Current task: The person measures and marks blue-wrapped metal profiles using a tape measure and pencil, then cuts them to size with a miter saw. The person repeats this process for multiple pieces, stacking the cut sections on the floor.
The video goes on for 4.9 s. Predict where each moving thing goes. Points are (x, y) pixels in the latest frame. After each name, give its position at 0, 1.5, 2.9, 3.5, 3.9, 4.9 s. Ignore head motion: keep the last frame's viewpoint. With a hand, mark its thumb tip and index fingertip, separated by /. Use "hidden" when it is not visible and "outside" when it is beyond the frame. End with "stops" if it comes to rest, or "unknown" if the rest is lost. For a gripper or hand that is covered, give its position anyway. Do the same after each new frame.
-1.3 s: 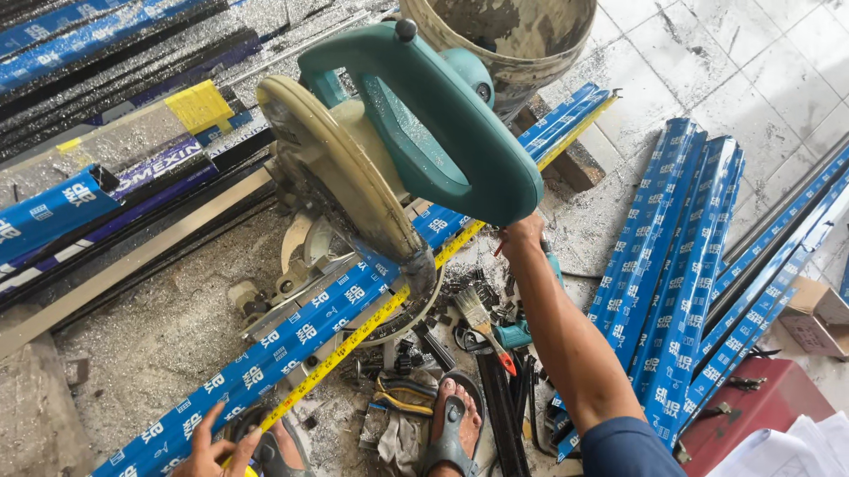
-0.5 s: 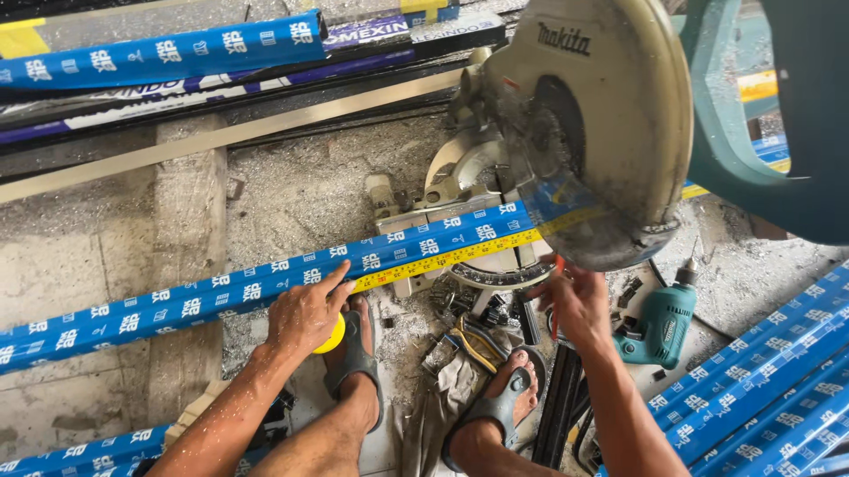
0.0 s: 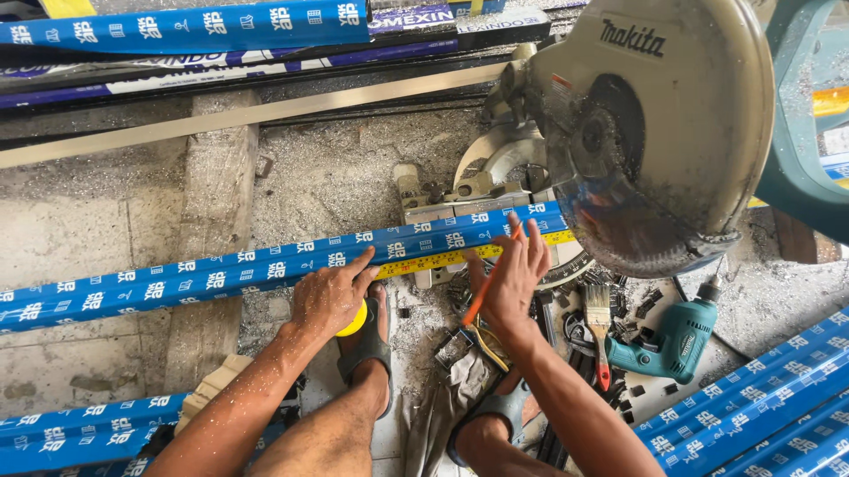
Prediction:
yellow tape measure: (350, 318) (349, 320) (348, 319) (349, 318) (350, 319) (359, 355)
orange pencil: (478, 299) (526, 264) (521, 262) (521, 261) (520, 261) (425, 389)
left hand: (374, 276)/(369, 259) (371, 273)/(367, 259) (369, 273)/(368, 258) (368, 273)/(367, 258) (370, 274)/(367, 259) (401, 329)/(409, 323)
right hand: (466, 257)/(495, 248) (475, 262)/(469, 258) (472, 261)/(468, 256) (471, 260)/(466, 256) (474, 261)/(466, 256) (493, 384)/(467, 353)

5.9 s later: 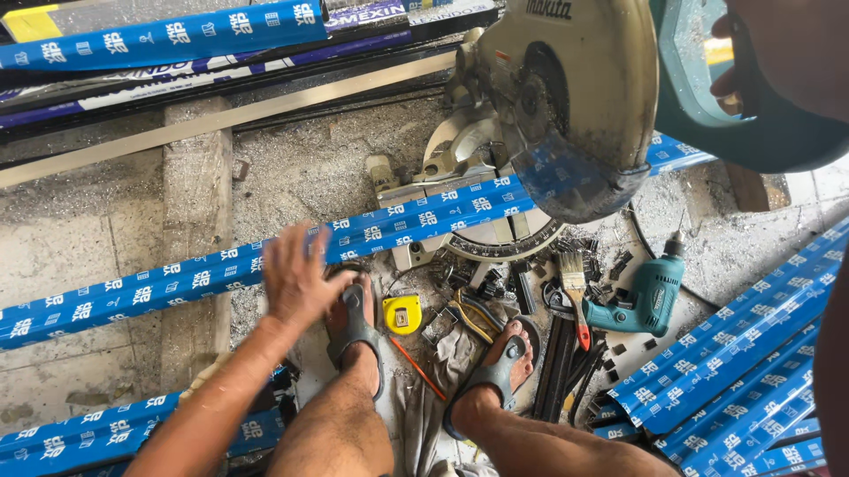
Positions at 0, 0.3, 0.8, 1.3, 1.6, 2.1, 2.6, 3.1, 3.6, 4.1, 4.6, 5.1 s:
Makita miter saw: (571, 113) (566, 114) (572, 134) (561, 159) (558, 162) (554, 163) (552, 163) (552, 165) (557, 167) (559, 170) (553, 173) (552, 177)
long blue-wrapped metal profile: (365, 235) (365, 227) (386, 217) (390, 210) (391, 212) (393, 212) (392, 211) (392, 212) (394, 210) (395, 210) (391, 211) (386, 212)
left hand: (358, 280)/(338, 243) (357, 263)/(333, 219) (405, 248)/(373, 202) stops

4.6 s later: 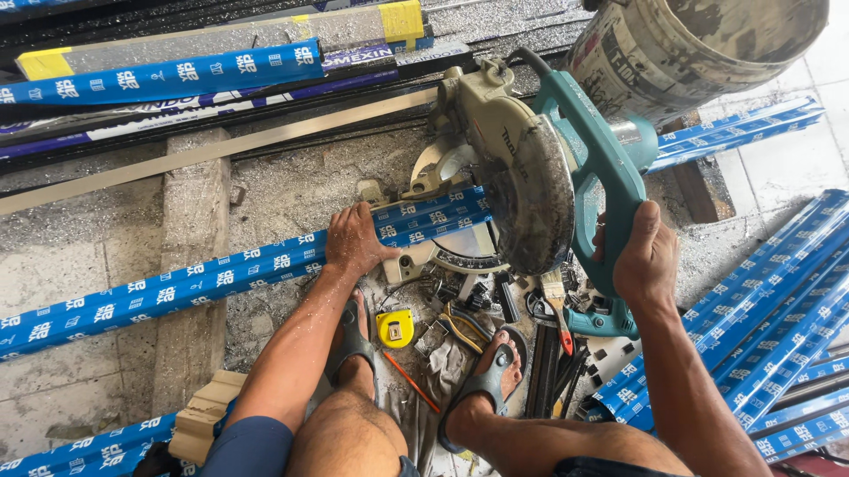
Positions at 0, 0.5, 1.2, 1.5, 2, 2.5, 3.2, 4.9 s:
long blue-wrapped metal profile: (385, 228) (380, 229) (379, 231) (378, 232) (378, 230) (376, 231) (376, 230) (297, 255)
right hand: (655, 211)/(594, 231) (653, 214)/(593, 234) (652, 218)/(591, 239) (651, 224)/(591, 240) (647, 238)/(587, 245) (641, 248)/(583, 253) (636, 251)/(581, 254) unknown

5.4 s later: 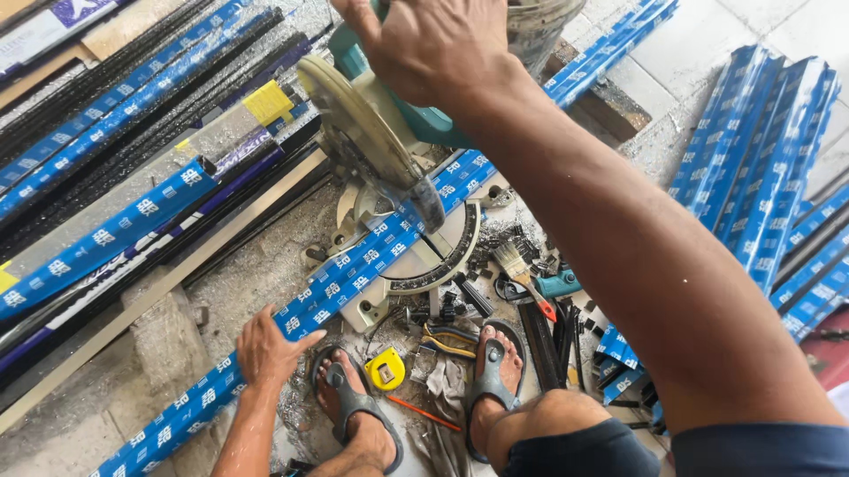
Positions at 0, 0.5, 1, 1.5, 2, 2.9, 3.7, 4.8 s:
yellow tape measure: (386, 370) (386, 370) (386, 370) (386, 370) (386, 370) (386, 370) (395, 373) (341, 401)
orange pencil: (423, 412) (423, 412) (423, 412) (423, 412) (423, 412) (423, 412) (436, 383) (497, 244)
long blue-wrapped metal profile: (272, 342) (267, 345) (309, 310) (304, 318) (300, 326) (316, 326) (322, 332) (322, 332)
short blue-wrapped metal profile: (577, 77) (577, 77) (566, 89) (684, 168) (744, 220) hidden hidden hidden
left hand: (323, 337)/(270, 312) (284, 373)/(226, 360) (285, 372)/(231, 366) unknown

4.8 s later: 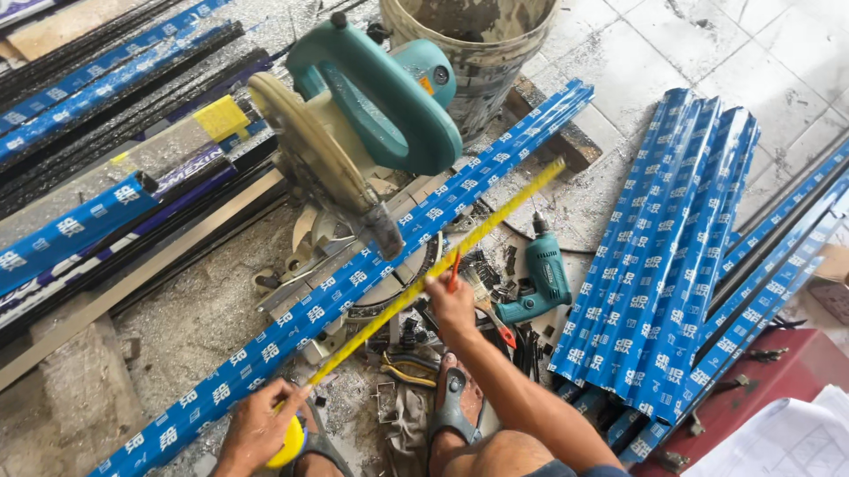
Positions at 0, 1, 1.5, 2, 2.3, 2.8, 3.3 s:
yellow tape measure: (283, 443) (235, 446) (238, 445) (234, 443) stops
orange pencil: (454, 272) (496, 193) (373, 322) (300, 313) (314, 285) (354, 285) (331, 315)
left hand: (305, 397)/(294, 418) (240, 393)/(234, 385) (237, 396)/(234, 385) (233, 394)/(230, 384) stops
right hand: (433, 284)/(432, 289) (493, 204)/(498, 203) (358, 339)/(356, 325) (305, 338)/(323, 309) (317, 332)/(341, 295) (326, 298)/(325, 314) (311, 333)/(301, 337)

